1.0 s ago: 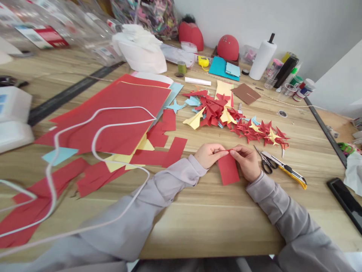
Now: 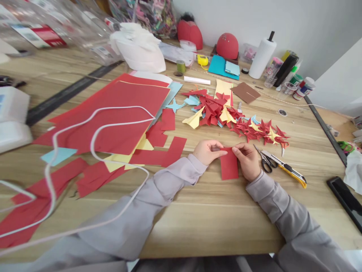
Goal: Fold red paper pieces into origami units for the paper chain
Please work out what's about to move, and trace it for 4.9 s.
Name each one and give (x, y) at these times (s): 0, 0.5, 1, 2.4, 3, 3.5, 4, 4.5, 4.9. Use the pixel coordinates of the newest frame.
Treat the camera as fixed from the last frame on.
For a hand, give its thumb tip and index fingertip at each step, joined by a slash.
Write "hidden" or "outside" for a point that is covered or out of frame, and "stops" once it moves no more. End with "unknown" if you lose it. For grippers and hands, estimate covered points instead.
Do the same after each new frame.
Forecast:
left hand: (230, 153)/(223, 150) (230, 149)/(224, 151) (230, 152)/(225, 150) (229, 154)/(228, 157) (228, 157)/(227, 161) stops
right hand: (234, 149)/(235, 150) (234, 148)/(234, 150) (236, 147)/(237, 147) (228, 155)/(229, 152) (231, 152)/(232, 155) (238, 145)/(237, 147) (232, 150)/(232, 153) stops

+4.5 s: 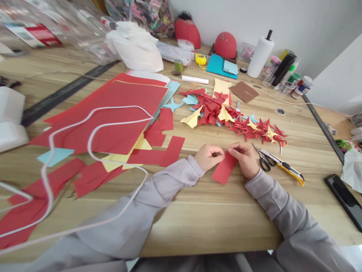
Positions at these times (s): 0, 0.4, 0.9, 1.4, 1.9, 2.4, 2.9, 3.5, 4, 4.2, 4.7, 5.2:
small red paper strip: (225, 166) (223, 168) (234, 155) (234, 145) (221, 144) (230, 144) (226, 152) (229, 143) (228, 150) (228, 149) (227, 153) (226, 155)
left hand: (225, 157)/(225, 160) (226, 155)/(225, 161) (224, 155)/(223, 159) (221, 147)/(219, 155) (222, 143)/(220, 148) (225, 147)/(225, 143) (220, 146)/(223, 143) (226, 150)/(228, 143) (227, 150)/(222, 146) (228, 152)/(224, 144) (226, 151)/(226, 146) (227, 150)/(225, 148)
right hand: (229, 150)/(229, 150) (229, 151)/(229, 152) (242, 140)/(244, 143) (248, 137)/(249, 136) (222, 165)/(220, 165) (233, 147)/(236, 147) (231, 149)/(232, 150) stops

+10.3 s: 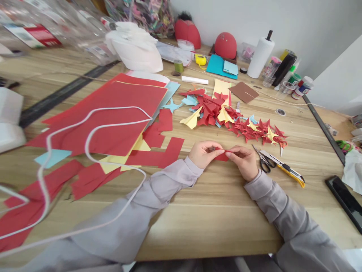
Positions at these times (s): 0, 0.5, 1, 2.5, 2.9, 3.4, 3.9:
small red paper strip: (222, 156) (223, 157) (222, 157) (225, 154) (227, 151) (224, 148) (222, 148)
left hand: (225, 151)/(223, 151) (226, 152)/(223, 152) (228, 152)/(221, 151) (229, 152)/(221, 157) (228, 149)/(223, 157) (224, 143)/(222, 147) (226, 149)/(223, 146)
right hand: (226, 155)/(228, 153) (227, 155)/(228, 155) (227, 155)/(229, 157) (231, 150)/(234, 153) (234, 148)/(236, 150) (229, 152)/(232, 151) (230, 151)/(231, 151)

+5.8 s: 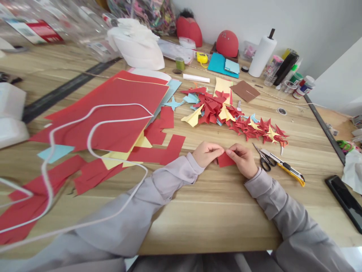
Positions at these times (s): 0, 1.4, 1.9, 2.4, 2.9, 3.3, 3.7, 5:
left hand: (226, 151)/(225, 158) (225, 153)/(225, 156) (226, 152)/(226, 155) (224, 146)/(223, 148) (223, 147)/(222, 150) (226, 156)/(220, 163) (224, 157)/(223, 161) (227, 154)/(226, 158)
right hand: (227, 151)/(229, 156) (226, 157)/(227, 162) (228, 156)/(232, 164) (232, 155)/(231, 161) (231, 147)/(231, 155) (226, 152)/(229, 160) (234, 145)/(233, 153) (230, 148)/(232, 157)

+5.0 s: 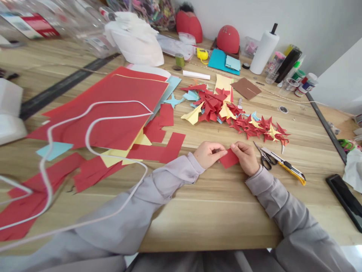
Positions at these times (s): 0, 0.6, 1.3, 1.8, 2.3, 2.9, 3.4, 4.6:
small red paper strip: (229, 158) (223, 155) (223, 153) (223, 155) (224, 152) (222, 144) (222, 144) (225, 141)
left hand: (228, 152)/(226, 156) (227, 147)/(227, 145) (226, 143)/(224, 145) (226, 147)/(226, 148) (226, 145)/(225, 145) (228, 145)/(225, 138) (223, 138)/(223, 133) (224, 141)/(224, 132)

